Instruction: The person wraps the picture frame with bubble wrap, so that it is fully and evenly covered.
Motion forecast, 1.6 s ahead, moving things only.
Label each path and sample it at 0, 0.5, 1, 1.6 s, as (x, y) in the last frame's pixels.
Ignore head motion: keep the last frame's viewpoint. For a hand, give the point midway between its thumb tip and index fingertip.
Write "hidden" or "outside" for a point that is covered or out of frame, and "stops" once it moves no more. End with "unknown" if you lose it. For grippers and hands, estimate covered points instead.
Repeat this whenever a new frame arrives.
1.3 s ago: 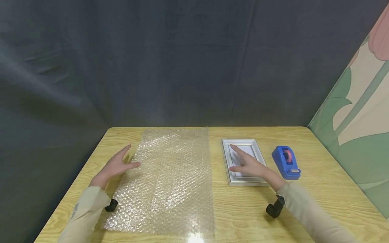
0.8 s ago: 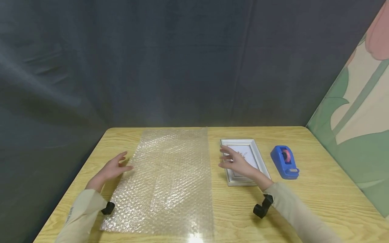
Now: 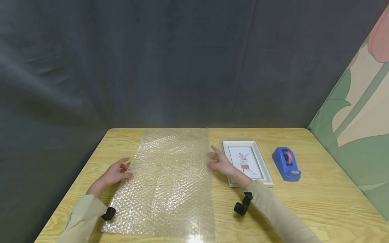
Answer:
left hand: (135, 166) (136, 168) (141, 161) (130, 177)
right hand: (215, 156) (213, 156) (218, 159) (222, 147)

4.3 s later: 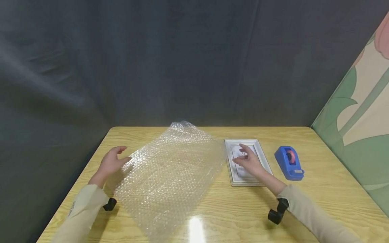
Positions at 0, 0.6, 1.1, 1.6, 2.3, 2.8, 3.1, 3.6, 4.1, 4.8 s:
white picture frame: (249, 162) (249, 162) (249, 162) (249, 159) (254, 168) (257, 173) (257, 171) (259, 173) (264, 175) (263, 170)
left hand: (133, 152) (198, 155) (233, 160) (239, 165) (238, 171) (240, 172) (242, 173) (242, 176) (245, 175) (241, 168)
right hand: (242, 151) (259, 152) (264, 155) (269, 158) (272, 165) (275, 170) (274, 170) (275, 171) (281, 172) (278, 168)

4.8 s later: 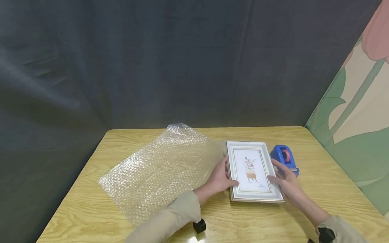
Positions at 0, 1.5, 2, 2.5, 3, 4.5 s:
white picture frame: (253, 171) (206, 157) (187, 158) (174, 166) (170, 165) (170, 167)
left hand: (238, 169) (192, 155) (174, 157) (163, 166) (158, 165) (156, 180)
right hand: (274, 168) (229, 154) (211, 156) (197, 164) (192, 164) (191, 178)

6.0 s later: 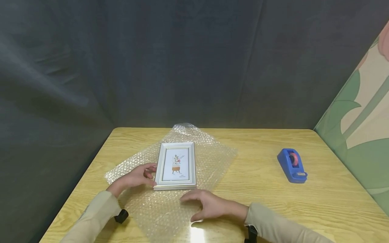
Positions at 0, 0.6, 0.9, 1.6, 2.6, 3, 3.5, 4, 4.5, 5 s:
clear bubble wrap sheet: (174, 175) (174, 174) (174, 172) (178, 173) (179, 170) stops
left hand: (161, 173) (162, 170) (162, 170) (170, 171) (161, 149) (166, 155) (170, 165) (171, 165) unknown
right hand: (189, 211) (185, 212) (185, 206) (192, 201) (193, 172) (193, 171) (193, 173) (193, 175) stops

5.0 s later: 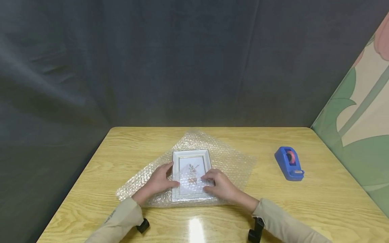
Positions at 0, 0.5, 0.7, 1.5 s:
right hand: (207, 184) (211, 156) (213, 144) (211, 136)

